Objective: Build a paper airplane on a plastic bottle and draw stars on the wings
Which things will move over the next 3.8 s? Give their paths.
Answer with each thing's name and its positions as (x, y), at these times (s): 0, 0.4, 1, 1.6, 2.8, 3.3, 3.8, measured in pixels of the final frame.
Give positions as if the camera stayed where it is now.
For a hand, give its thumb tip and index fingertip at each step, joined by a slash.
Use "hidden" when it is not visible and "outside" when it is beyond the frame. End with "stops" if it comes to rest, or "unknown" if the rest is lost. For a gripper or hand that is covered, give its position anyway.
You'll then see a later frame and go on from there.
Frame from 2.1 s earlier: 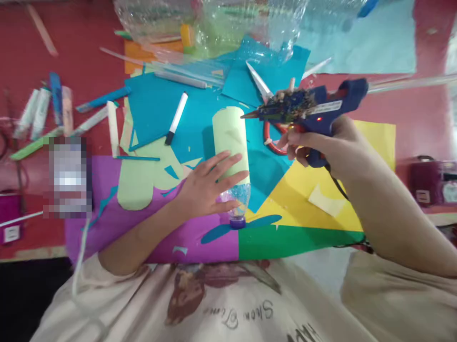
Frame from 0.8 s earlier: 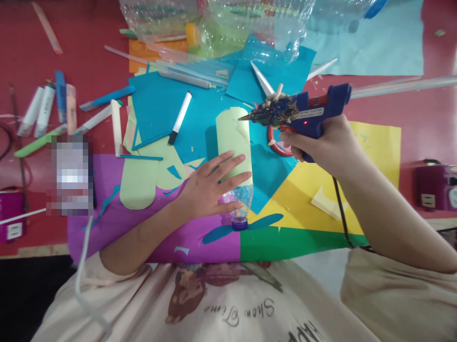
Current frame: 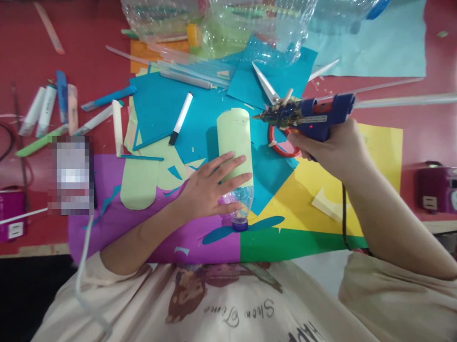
dark blue hot glue gun: (308, 116) (298, 118) (295, 120) (308, 121) (305, 122) (309, 123) (375, 147)
right hand: (289, 139)/(302, 143) (274, 145)/(281, 145) (275, 145)/(282, 148) (284, 146)/(294, 150) (280, 146)/(289, 149) (285, 144)/(296, 150) (370, 156)/(380, 167)

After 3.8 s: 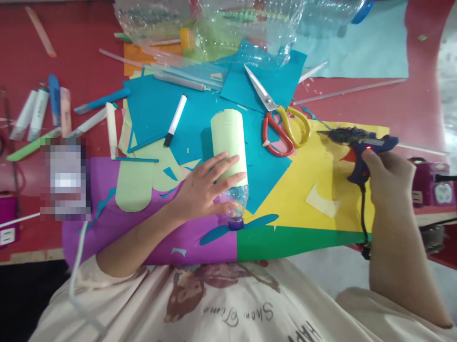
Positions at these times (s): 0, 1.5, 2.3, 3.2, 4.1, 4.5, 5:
blue paper tail fin piece: hidden (272, 124) (239, 112) (239, 113) (236, 114) (227, 118) (228, 120)
right hand: (359, 153)/(369, 164) (275, 133)/(276, 130) (247, 110)/(235, 118) (253, 108)/(233, 120) (226, 84)/(239, 129) (218, 96)/(232, 133) (223, 93)/(228, 130)

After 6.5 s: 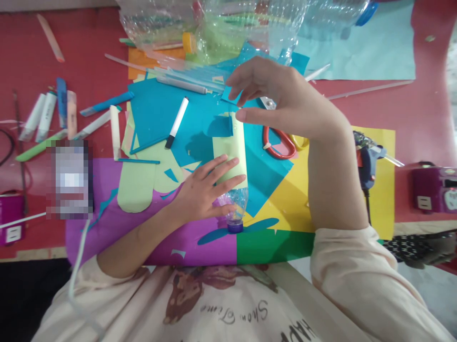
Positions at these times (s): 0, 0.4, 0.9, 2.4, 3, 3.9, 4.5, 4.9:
plastic bottle wrapped in light green paper: (230, 162) (230, 162) (230, 162) (234, 170) stops
left hand: (237, 209)/(246, 178) (237, 209)/(245, 178) (237, 211)/(245, 178) (221, 164)/(219, 121) (225, 170)/(229, 130) (225, 167)/(230, 134) (221, 164)/(225, 133) (221, 162)/(232, 132)
right hand: (232, 117)/(226, 96) (222, 136)/(216, 103) (232, 122)/(226, 94) (241, 146)/(230, 136) (239, 148)/(229, 131) (240, 150)/(230, 131) (243, 149)/(228, 135) (239, 150)/(232, 131)

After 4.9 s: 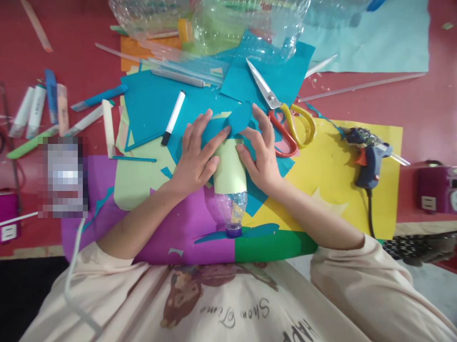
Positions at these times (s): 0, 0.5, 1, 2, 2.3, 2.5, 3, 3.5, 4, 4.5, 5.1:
left hand: (218, 161)/(230, 130) (219, 161)/(229, 128) (219, 160)/(224, 121) (217, 162)/(230, 135) (218, 162)/(232, 140) (219, 162)/(234, 142) (218, 162)/(234, 143) (218, 163)/(231, 139) (221, 162)/(228, 132) (220, 161)/(227, 131) (221, 161)/(225, 127)
right hand: (238, 148)/(231, 128) (237, 148)/(231, 136) (239, 149)/(231, 137) (240, 148)/(230, 131) (239, 148)/(234, 130) (241, 148)/(238, 126) (240, 149)/(236, 127) (237, 150)/(242, 124) (237, 151)/(233, 128) (237, 150)/(243, 121) (237, 150)/(238, 123)

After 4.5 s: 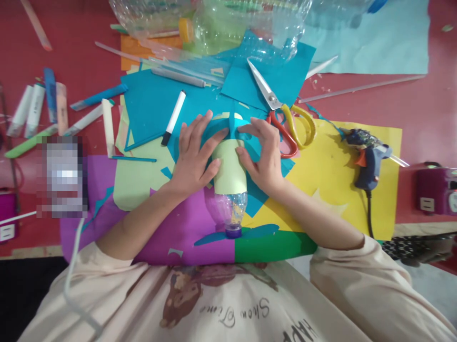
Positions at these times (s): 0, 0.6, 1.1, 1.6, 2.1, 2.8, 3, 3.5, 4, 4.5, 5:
plastic bottle wrapped in light green paper: (230, 171) (229, 171) (229, 171) (229, 171) (227, 164) (223, 124) (223, 124) (226, 124) (230, 119) (229, 119) (224, 123)
blue paper tail fin piece: (231, 125) (230, 126) (233, 123) (234, 124) (168, 43) stops
light green paper wing with blue edge strip: (133, 184) (133, 184) (133, 184) (133, 184) (133, 184) (137, 192) (150, 186) (194, 174) (223, 182) (231, 178) (175, 168)
left hand: (221, 161)/(228, 131) (221, 161)/(226, 128) (222, 161)/(227, 131) (221, 163)/(229, 138) (216, 155)/(221, 125) (139, 168)/(139, 165) (137, 168)/(136, 169) (188, 159)/(194, 161) (226, 183)/(240, 156) (173, 145)/(180, 141) (161, 141)/(162, 150)
right hand: (238, 150)/(244, 121) (238, 150)/(239, 123) (237, 151)/(237, 125) (239, 150)/(237, 144) (220, 226)/(215, 192) (229, 161)/(220, 130) (240, 156)/(227, 136) (226, 187)/(212, 174) (231, 182)/(219, 163) (244, 164)/(238, 168) (228, 198)/(229, 190)

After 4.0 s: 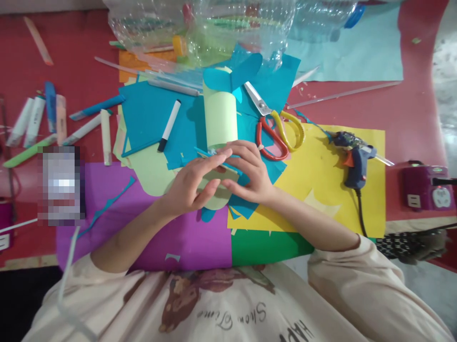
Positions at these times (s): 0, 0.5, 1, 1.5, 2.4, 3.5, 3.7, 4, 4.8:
dark blue hot glue gun: (355, 152) (355, 152) (355, 152) (355, 152) (355, 152) (397, 149) (375, 152) (291, 175) (248, 195)
plastic bottle wrapped in light green paper: (221, 126) (220, 126) (216, 130) (178, 95) stops
light green paper wing with blue edge strip: (216, 185) (224, 181) (170, 173) (199, 222) (217, 195) (219, 188) (214, 185) (214, 183) (213, 191)
left hand: (220, 186)/(231, 159) (169, 151)/(175, 148) (157, 148)/(158, 156) (211, 213)/(203, 220) (223, 170)/(228, 176) (219, 170)/(232, 173) (218, 170)/(225, 166) (215, 168)/(222, 164) (219, 172)/(230, 166)
right hand: (224, 184)/(213, 167) (236, 168)/(232, 171) (223, 201)/(224, 193) (215, 176)/(208, 168) (222, 171)/(229, 177) (364, 177)/(370, 168) (346, 184)/(349, 170) (276, 194)/(270, 185) (237, 211)/(234, 217)

